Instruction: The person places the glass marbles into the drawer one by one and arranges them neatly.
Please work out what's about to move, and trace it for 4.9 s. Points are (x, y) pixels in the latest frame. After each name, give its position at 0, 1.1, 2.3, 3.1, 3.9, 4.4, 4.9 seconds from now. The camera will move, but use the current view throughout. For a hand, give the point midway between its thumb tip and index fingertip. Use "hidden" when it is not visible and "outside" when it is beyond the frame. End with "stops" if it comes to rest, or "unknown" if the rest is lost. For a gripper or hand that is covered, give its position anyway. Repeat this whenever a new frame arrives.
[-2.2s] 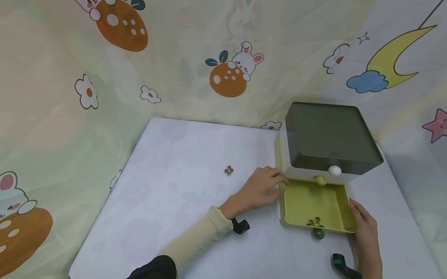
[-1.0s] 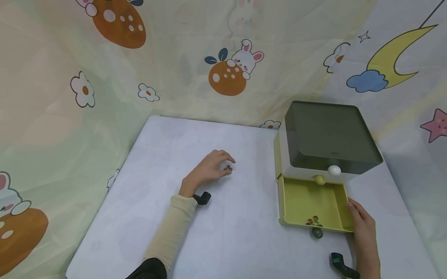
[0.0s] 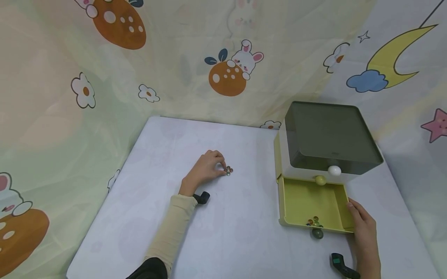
amber glass marble: (225, 170) (246, 162) (297, 189) (309, 205) (303, 205) (302, 207) (305, 223)
left hand: (227, 173) (248, 163) (299, 192) (312, 207) (305, 205) (305, 206) (308, 203)

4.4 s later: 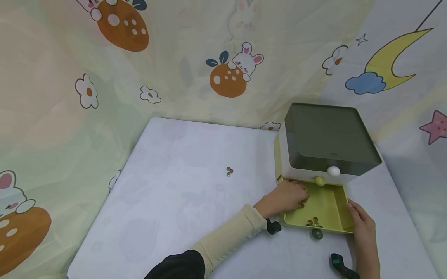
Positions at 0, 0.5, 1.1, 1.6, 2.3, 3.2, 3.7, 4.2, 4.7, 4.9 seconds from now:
amber glass marble: (302, 206) (305, 223) stops
left hand: (305, 206) (308, 203) (305, 199) (292, 190) (256, 175) (232, 167) (230, 168) (231, 170) (231, 166) (230, 162)

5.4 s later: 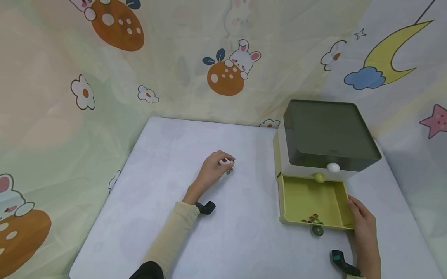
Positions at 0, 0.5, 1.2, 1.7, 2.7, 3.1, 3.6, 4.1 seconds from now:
orange glass marble: (233, 162) (250, 168) (276, 179) (288, 184) (309, 197) (310, 202) (307, 204) (304, 207)
left hand: (235, 163) (253, 170) (279, 182) (292, 187) (312, 200) (314, 205) (310, 207) (307, 208)

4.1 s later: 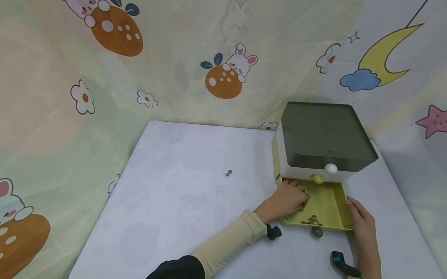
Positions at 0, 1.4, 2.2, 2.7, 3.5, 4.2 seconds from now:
orange glass marble: (303, 208) (306, 219) stops
green glass marble: (227, 175) (227, 175) (227, 175) (227, 175) (227, 175) (237, 172)
left hand: (306, 209) (276, 178) (238, 171) (231, 175) (229, 175) (239, 172)

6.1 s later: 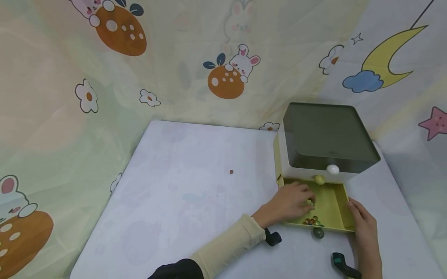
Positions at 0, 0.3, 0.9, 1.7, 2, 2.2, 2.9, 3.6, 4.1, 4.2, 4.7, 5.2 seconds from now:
green glass marble: (313, 204) (313, 203) (311, 204) (308, 206) (310, 215) stops
left hand: (318, 208) (317, 207) (315, 207) (309, 209) (315, 206) (315, 205) (308, 202) (277, 187) (253, 180) (249, 178) (235, 172) (233, 176)

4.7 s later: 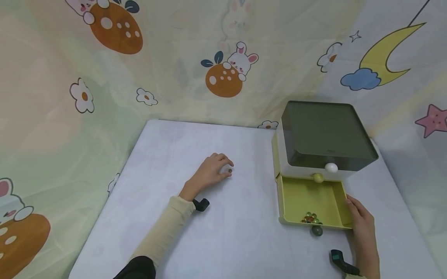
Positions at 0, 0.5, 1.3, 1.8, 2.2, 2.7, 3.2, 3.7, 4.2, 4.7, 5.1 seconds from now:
brown glass marble: (230, 170) (230, 172) (236, 173) (263, 179) (289, 188) (303, 196) (309, 200) (305, 201) (303, 203) (304, 213) (304, 213)
left hand: (233, 171) (232, 175) (238, 175) (266, 182) (290, 190) (306, 199) (313, 202) (307, 201) (305, 202) (296, 202) (246, 179)

